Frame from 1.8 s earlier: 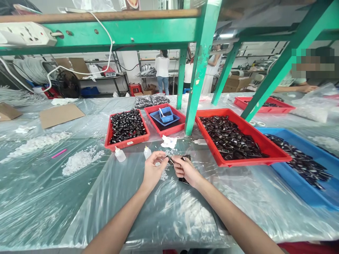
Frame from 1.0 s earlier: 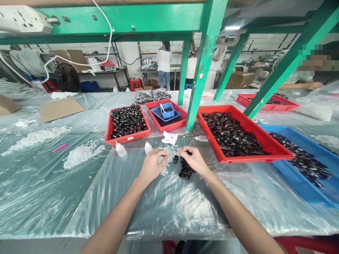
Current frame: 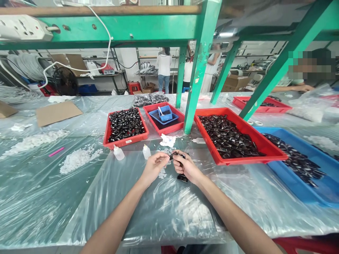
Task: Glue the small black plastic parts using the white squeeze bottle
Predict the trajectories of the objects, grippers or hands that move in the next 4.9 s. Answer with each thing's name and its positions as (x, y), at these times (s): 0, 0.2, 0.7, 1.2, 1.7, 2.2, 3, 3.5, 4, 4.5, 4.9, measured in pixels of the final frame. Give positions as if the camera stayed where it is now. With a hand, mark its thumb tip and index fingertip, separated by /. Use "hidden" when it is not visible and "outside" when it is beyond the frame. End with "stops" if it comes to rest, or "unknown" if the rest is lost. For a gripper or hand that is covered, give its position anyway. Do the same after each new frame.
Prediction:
bunch of black plastic parts: hidden hidden (179, 161) (179, 161) (179, 163) (177, 165) (190, 150) (190, 152) (189, 151) (187, 157) (178, 163)
small black plastic part: (172, 155) (170, 156) (167, 156) (167, 157) (167, 157) (167, 157) (171, 155) (173, 154) (168, 155) (165, 156) (170, 162)
left hand: (171, 157)/(169, 158) (168, 154)/(167, 155) (166, 153)/(165, 154) (165, 154)/(165, 155) (165, 155)/(165, 155) (164, 154)/(163, 151) (164, 156)/(166, 155) (165, 156)/(168, 156) (168, 161)/(170, 152) (166, 157)/(169, 156) (173, 161)/(175, 160)
right hand: (172, 155)/(174, 155) (170, 155)/(172, 155) (168, 157)/(170, 158) (169, 157)/(170, 159) (168, 159)/(170, 159) (172, 150)/(170, 158) (187, 142)/(190, 145) (189, 143)/(185, 143) (189, 140)/(185, 145) (183, 146)/(183, 148) (176, 151)/(175, 155)

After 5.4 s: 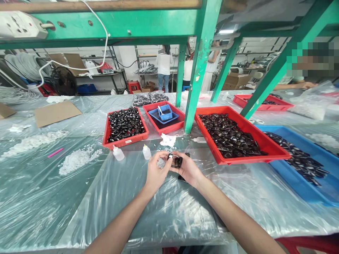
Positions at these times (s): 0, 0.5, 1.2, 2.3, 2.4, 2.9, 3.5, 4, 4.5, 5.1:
bunch of black plastic parts: (177, 162) (194, 149) (192, 155) (185, 157) (184, 158) (183, 159) (183, 159) (182, 163) (179, 166) (190, 152)
small black plastic part: hidden (183, 156) (185, 155) (174, 156) (173, 156) (171, 157) (169, 158) (169, 156) (169, 156) hidden
left hand: (170, 158)/(169, 155) (163, 155)/(165, 155) (168, 165)/(170, 165) (169, 167)/(172, 168) (170, 166)/(171, 168) (167, 158)/(167, 159) (167, 156)/(167, 156) (170, 158)/(169, 152) (167, 156)/(166, 152) (165, 156)/(168, 155)
right hand: (175, 153)/(173, 153) (182, 146)/(185, 148) (186, 155)/(186, 157) (175, 155)/(175, 156) (175, 155)/(175, 156) (173, 156)/(173, 158) (171, 156)/(171, 159) (171, 154)/(171, 158) (172, 152)/(172, 158) (180, 147)/(182, 152)

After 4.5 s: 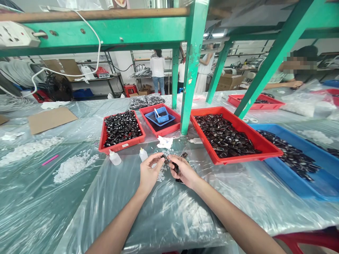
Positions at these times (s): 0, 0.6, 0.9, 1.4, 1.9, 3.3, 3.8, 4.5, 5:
bunch of black plastic parts: (176, 168) (186, 153) (188, 153) (189, 153) (179, 163) hidden hidden (178, 163) (179, 165)
small black plastic part: hidden hidden (184, 155) (183, 149) (168, 157) hidden hidden (165, 156) hidden
left hand: (164, 158)/(163, 154) (162, 158)/(164, 158) (167, 167)/(169, 164) (167, 170)/(166, 170) (164, 160)/(165, 160) unknown
right hand: (168, 155)/(168, 160) (175, 149)/(178, 154) (186, 156)/(183, 153) (184, 151)/(183, 150) (171, 159)/(169, 162) unknown

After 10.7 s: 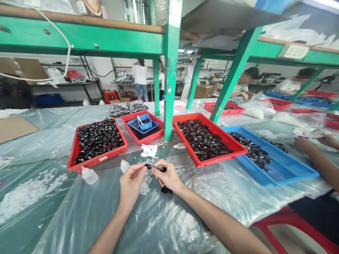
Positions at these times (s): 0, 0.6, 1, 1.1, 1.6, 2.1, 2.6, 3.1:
bunch of black plastic parts: (163, 169) (160, 178) (163, 174) (169, 165) (178, 157) stops
left hand: (146, 167)/(145, 166) (147, 168)/(145, 166) (149, 169)/(150, 167) (151, 171)/(153, 169) (175, 177)/(175, 176) (177, 173)/(177, 175) (171, 164)/(172, 166) (167, 166)/(173, 166)
right hand: (150, 168)/(154, 168) (153, 161)/(152, 172) (156, 161)/(155, 167) (162, 155)/(164, 160) (174, 147)/(172, 149) (174, 148)/(174, 147) stops

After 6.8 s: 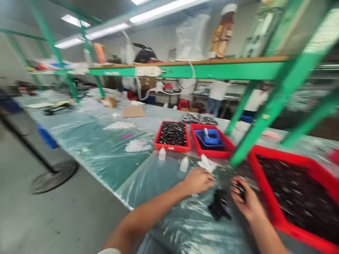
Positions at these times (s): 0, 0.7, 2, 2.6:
bunch of black plastic parts: (240, 190) (240, 189) (233, 187) (229, 188)
left hand: (216, 185)/(215, 184) (217, 198)/(219, 200) (205, 185)/(207, 187) (203, 184)/(205, 187)
right hand: (234, 175)/(234, 179) (230, 179)/(230, 183) (224, 180)/(221, 181) (221, 181)/(218, 181)

